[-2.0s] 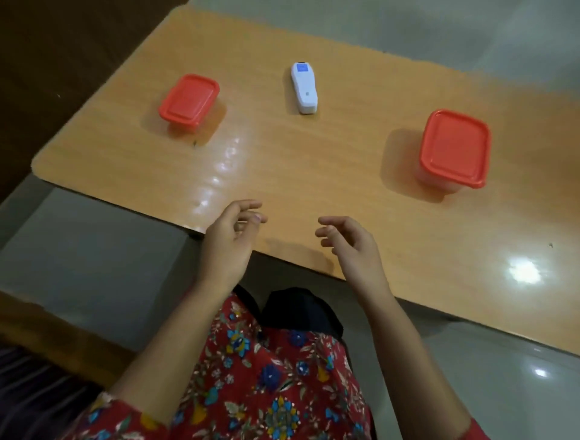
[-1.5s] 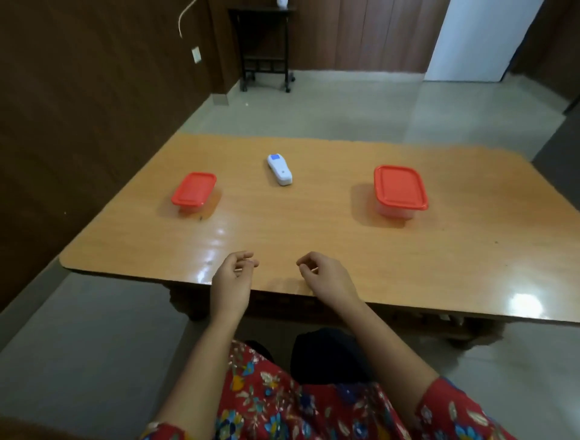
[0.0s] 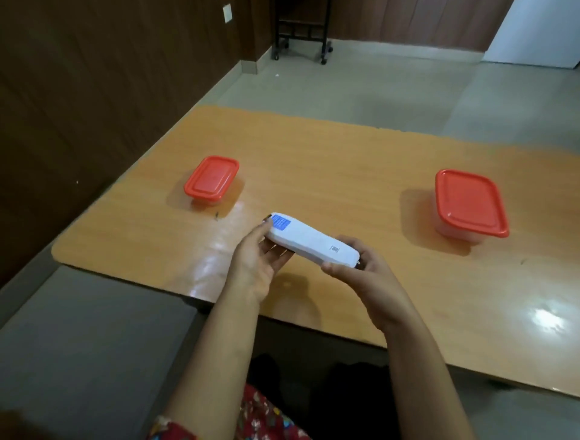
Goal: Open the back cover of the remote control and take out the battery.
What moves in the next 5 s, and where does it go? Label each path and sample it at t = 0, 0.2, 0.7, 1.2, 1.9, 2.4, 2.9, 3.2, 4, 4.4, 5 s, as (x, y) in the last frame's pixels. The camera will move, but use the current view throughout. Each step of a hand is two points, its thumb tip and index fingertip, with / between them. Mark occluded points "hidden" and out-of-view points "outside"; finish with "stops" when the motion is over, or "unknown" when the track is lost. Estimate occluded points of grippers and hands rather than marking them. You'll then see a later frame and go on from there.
white remote control: (311, 241) (311, 237) (314, 270) (309, 282) (307, 287) (302, 292) (323, 234) (309, 229) (294, 223) (286, 225) (285, 222)
white battery cover: (338, 252) (340, 235) (304, 239) (294, 249) (293, 249) (289, 251) (345, 207) (336, 233) (312, 234) (349, 225) (347, 221)
left hand: (272, 220)/(281, 221) (285, 240)/(287, 236) (277, 221)/(305, 235) (278, 210)/(297, 237) (273, 204)/(301, 238) (259, 208)/(297, 242) (296, 213)/(314, 232) (286, 216)/(287, 220) (296, 216)/(291, 206) (279, 215)/(282, 207) (279, 217)/(295, 215)
right hand: (322, 265)/(325, 238) (332, 245)/(334, 232) (301, 249)/(288, 268) (291, 261)/(286, 263) (288, 258)/(280, 267) (286, 256)/(283, 273) (335, 218)/(328, 211) (316, 236)/(323, 227) (299, 242)/(312, 221) (341, 232)/(361, 216) (301, 236)/(293, 229)

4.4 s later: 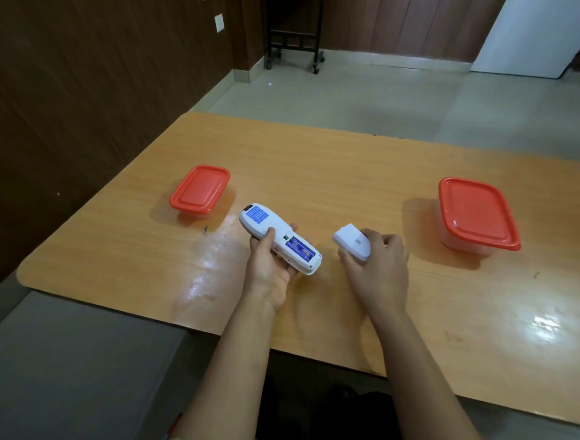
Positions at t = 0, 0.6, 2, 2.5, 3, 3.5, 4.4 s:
blue battery: (298, 251) hidden (303, 254) (333, 251) hidden hidden (332, 240)
blue battery: (303, 247) hidden hidden (299, 253) (283, 254) (282, 258) (281, 261)
left hand: (273, 229)/(276, 221) (273, 232)/(291, 229) (278, 235)/(292, 229) (273, 231)/(287, 226) (271, 226)/(287, 226) (275, 227)/(288, 224) (276, 231)/(292, 233)
right hand: (342, 248)/(362, 230) (298, 253)/(290, 246) (304, 246)/(300, 238) (334, 245)/(331, 243) (280, 267)/(283, 237) (283, 268)/(285, 241) (276, 270)/(287, 254)

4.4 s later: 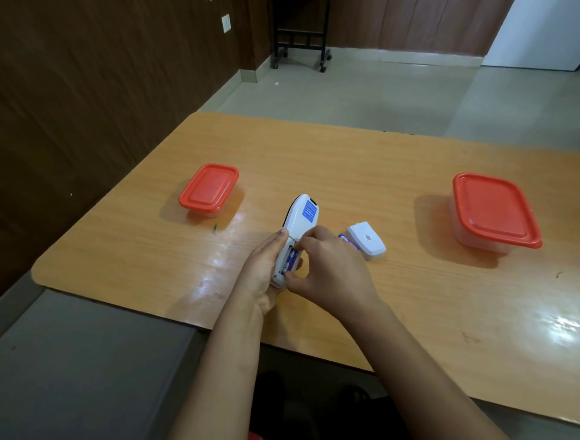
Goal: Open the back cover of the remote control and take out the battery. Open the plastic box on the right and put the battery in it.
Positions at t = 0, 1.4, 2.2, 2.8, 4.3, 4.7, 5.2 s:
white remote control: (295, 239) (287, 237) (301, 236) (321, 232) stops
blue battery: (292, 259) (349, 244) (347, 245) stops
large clear plastic box: (488, 230) (488, 230) (488, 230) (488, 230) (457, 271) (449, 276) (445, 275)
large red lid: (496, 210) (496, 210) (496, 210) (496, 210) (475, 251) (467, 259) (465, 257)
left hand: (287, 229)/(302, 231) (281, 235)/(289, 225) (296, 248)/(299, 225) (325, 225)/(329, 209) (428, 302)/(392, 238) (458, 311)/(392, 232) (463, 306)/(388, 233)
right hand: (286, 268)/(297, 252) (348, 240)/(346, 242) (350, 246)/(347, 242) (391, 244)/(385, 238) (454, 294)/(449, 268) (451, 318)/(450, 275) (452, 312)/(451, 275)

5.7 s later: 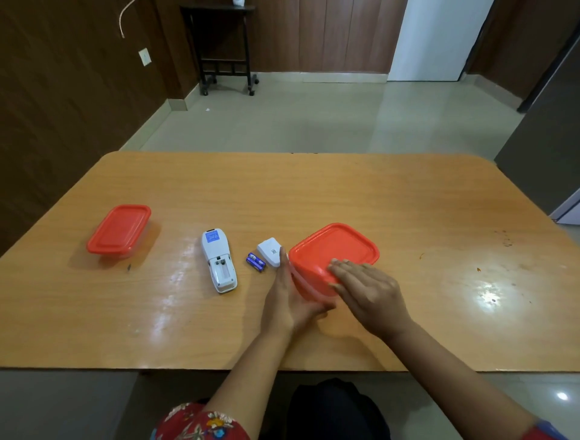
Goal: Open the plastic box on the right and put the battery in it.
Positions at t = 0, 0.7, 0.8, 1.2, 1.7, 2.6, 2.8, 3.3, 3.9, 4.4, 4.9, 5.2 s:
blue battery: (257, 260) (257, 260) (257, 260) (261, 264) (260, 269) (302, 269) (322, 272) (316, 282) (316, 282) (316, 282) hidden hidden
blue battery: (255, 265) (255, 265) (255, 265) (258, 268) (258, 274) (305, 275) (326, 278) (335, 294) (335, 294) (335, 294) hidden hidden
large clear plastic box: (326, 278) (332, 263) (330, 264) (330, 264) (330, 264) (330, 264) (330, 264) (335, 260) (329, 272) (319, 294) stops
large red lid: (334, 254) (393, 237) (390, 238) (390, 239) (390, 239) (390, 239) (390, 239) (390, 236) (390, 231) (344, 223) (314, 274) (315, 284)
left hand: (340, 304)/(285, 242) (335, 307)/(284, 245) (332, 311)/(283, 247) (249, 272)/(256, 247) (258, 272)/(258, 265) (302, 276)/(290, 240) (326, 297)/(278, 248) (349, 299)/(302, 244) (313, 287)/(313, 286) (269, 279)/(262, 271) (278, 272)/(268, 271) (279, 283)/(273, 266)
right hand: (334, 280)/(332, 263) (413, 253)/(408, 250) (408, 253)/(407, 253) (375, 291)/(385, 268) (373, 291)/(380, 269) (314, 264)/(311, 257) (335, 262)/(328, 258) (376, 239)/(387, 223) (384, 250)/(381, 236) (380, 212)/(372, 186) (350, 257)/(346, 239) (348, 254)/(342, 242)

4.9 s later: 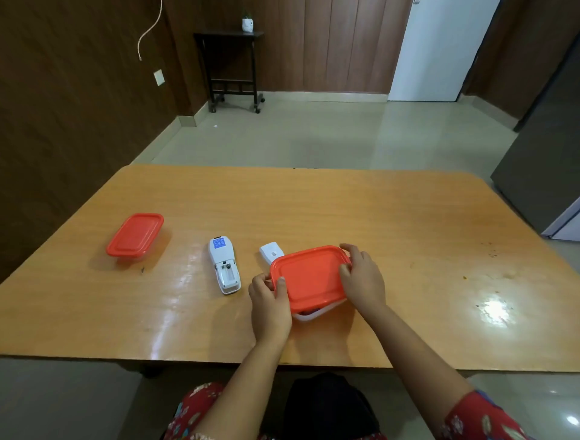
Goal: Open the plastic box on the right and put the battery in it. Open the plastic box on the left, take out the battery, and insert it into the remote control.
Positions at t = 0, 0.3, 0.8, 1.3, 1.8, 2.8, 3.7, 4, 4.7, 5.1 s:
large clear plastic box: (313, 298) (312, 296) (316, 298) (317, 302) (315, 295) (437, 204) (449, 186) stops
large red lid: (311, 278) (311, 286) (315, 289) (316, 290) (314, 281) (437, 196) (450, 175) (446, 173) stops
left hand: (278, 275)/(270, 275) (279, 285)/(274, 270) (268, 264)/(272, 283) (269, 264)/(273, 284) (270, 269)/(272, 287) (418, 205)/(416, 199) (434, 181)/(426, 178) (408, 186)/(416, 185) (227, 270)/(244, 266) (144, 265)/(132, 253)
right hand: (345, 263)/(341, 247) (343, 260)/(338, 249) (338, 252)/(343, 268) (337, 250)/(338, 267) (346, 252)/(349, 270) (456, 203)/(465, 204) (475, 177)/(474, 184) (457, 208)/(454, 207) (291, 271)/(278, 274) (199, 292)/(201, 277)

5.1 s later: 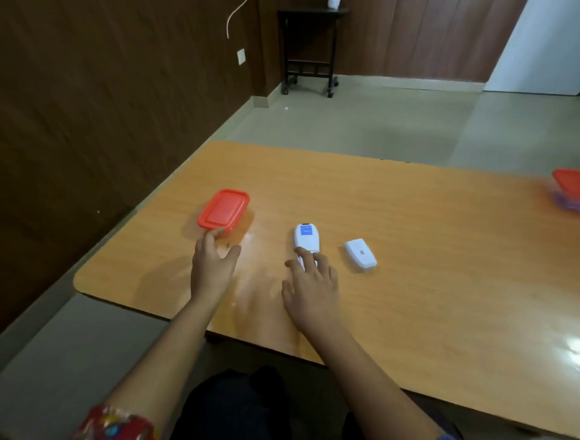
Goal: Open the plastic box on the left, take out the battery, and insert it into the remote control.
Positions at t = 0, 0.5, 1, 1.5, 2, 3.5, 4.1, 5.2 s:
small clear plastic box: (225, 220) (229, 220) (240, 272) (239, 273) (243, 276) (234, 269) stops
small red lid: (224, 210) (228, 210) (238, 259) (237, 261) (239, 262) (192, 258) stops
blue battery: hidden hidden hidden hidden hidden (229, 268) (225, 271) (325, 259)
left hand: (236, 242)/(226, 229) (241, 225)/(221, 206) (250, 285)/(231, 250) (256, 288)/(239, 252) (253, 287)/(242, 269) (180, 269)/(179, 259) (189, 261)/(187, 251) (283, 242)/(286, 238)
right hand: (287, 280)/(287, 265) (265, 280)/(268, 261) (248, 284)/(260, 249) (245, 303)/(260, 253) (239, 290)/(258, 246) (227, 279)/(256, 231) (231, 268)/(225, 265) (309, 272)/(323, 267)

